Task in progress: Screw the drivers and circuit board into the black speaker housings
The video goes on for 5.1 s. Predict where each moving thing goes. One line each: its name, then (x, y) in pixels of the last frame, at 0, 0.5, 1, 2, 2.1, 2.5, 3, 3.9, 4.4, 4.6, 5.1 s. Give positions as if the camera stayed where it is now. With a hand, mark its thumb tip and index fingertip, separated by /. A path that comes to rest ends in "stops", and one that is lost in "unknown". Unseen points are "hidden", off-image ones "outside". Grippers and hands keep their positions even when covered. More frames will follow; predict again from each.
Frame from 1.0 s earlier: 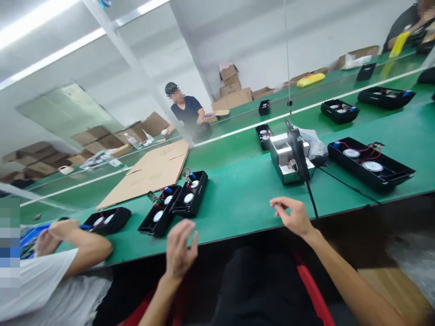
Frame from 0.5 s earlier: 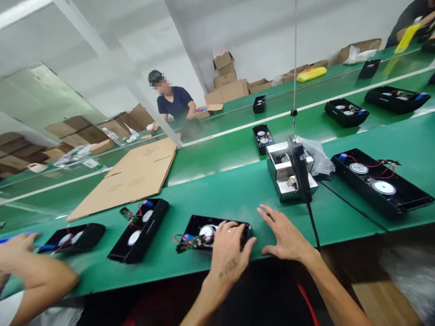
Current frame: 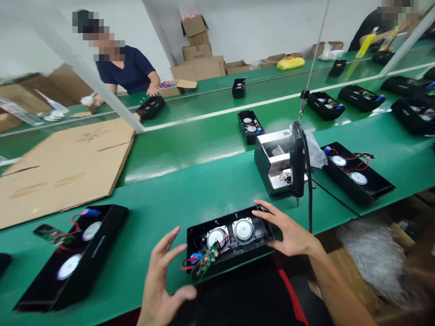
black speaker housing: (230, 242) (224, 237) (220, 230) (224, 237) (224, 237) (226, 237) (219, 230) (221, 225) (221, 226) (221, 226) (218, 225)
right hand: (271, 244)/(252, 215) (277, 238)/(266, 217) (223, 239)/(215, 234) (231, 255)/(222, 265) (233, 256)/(222, 265) (240, 265)/(229, 267) (226, 231)/(214, 229) (221, 239)/(214, 232) (222, 241)/(214, 230) (222, 241)/(215, 233) (221, 238)/(215, 226)

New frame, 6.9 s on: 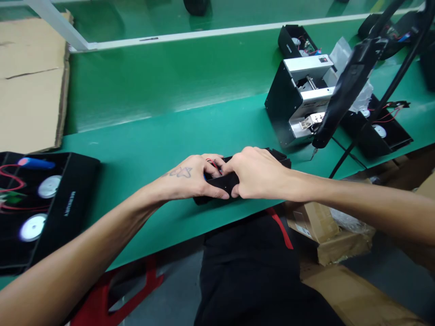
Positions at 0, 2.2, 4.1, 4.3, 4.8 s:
black speaker housing: (235, 179) (239, 179) (244, 174) (243, 182) (242, 180)
black hanging electric screwdriver: (348, 89) (400, 62) hidden outside (370, 127)
left hand: (229, 196)/(216, 192) (233, 195)/(237, 192) (238, 194)/(240, 195) (231, 201)/(235, 201) (263, 188)/(259, 185)
right hand: (234, 191)/(228, 182) (334, 88)/(347, 80) (358, 170)/(313, 125) (416, 113)/(434, 92) (314, 137)/(327, 133)

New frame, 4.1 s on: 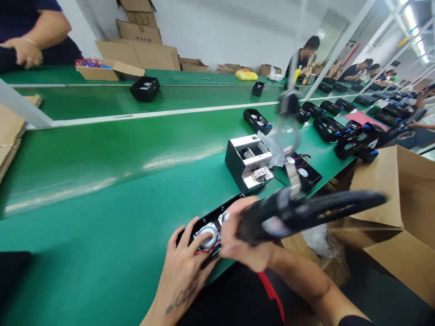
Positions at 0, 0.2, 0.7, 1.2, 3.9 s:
black speaker housing: (214, 230) (213, 239) (217, 232) (213, 233) hidden
black hanging electric screwdriver: (275, 217) (323, 180) (289, 180) (296, 144) (280, 167)
left hand: (209, 253)/(211, 255) (201, 265)/(205, 265) (230, 242)/(228, 239) (223, 249)/(228, 243) unknown
right hand: (247, 242)/(238, 206) (290, 187)/(296, 174) (260, 192)/(268, 187) (268, 149)/(276, 143) (267, 184)/(282, 169)

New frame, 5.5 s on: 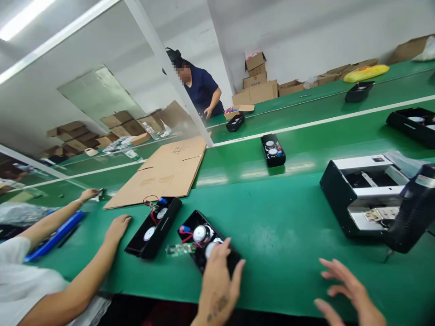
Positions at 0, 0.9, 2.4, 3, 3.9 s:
black speaker housing: (207, 244) (298, 266) (301, 265) (294, 249) (304, 254)
left hand: (235, 262)/(227, 242) (268, 280)/(265, 266) (291, 290)/(293, 278) (290, 269)/(276, 262) (288, 277)/(283, 271)

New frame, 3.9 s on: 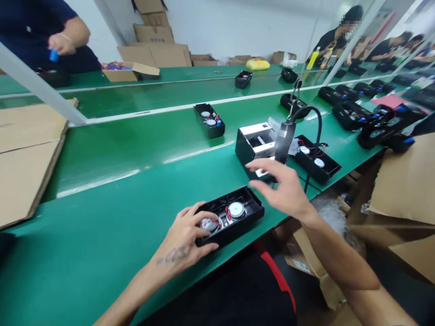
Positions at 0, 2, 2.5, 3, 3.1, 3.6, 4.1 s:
black speaker housing: (228, 217) (232, 213) (233, 210) (225, 214) (222, 220) (223, 216) (221, 222)
black hanging electric screwdriver: (283, 145) hidden (269, 219) (312, 171) (322, 160) (299, 126) (343, 167)
left hand: (216, 244)/(212, 242) (228, 231)/(232, 229) (230, 233)/(237, 220) (225, 232)/(229, 226) (218, 237)/(220, 235) (233, 233)/(234, 222) (241, 226)/(238, 223)

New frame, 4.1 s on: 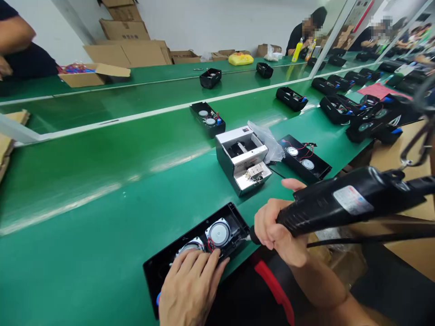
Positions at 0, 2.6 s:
black hanging electric screwdriver: (333, 203) (251, 272)
right hand: (268, 226)/(277, 214) (214, 293)/(235, 278)

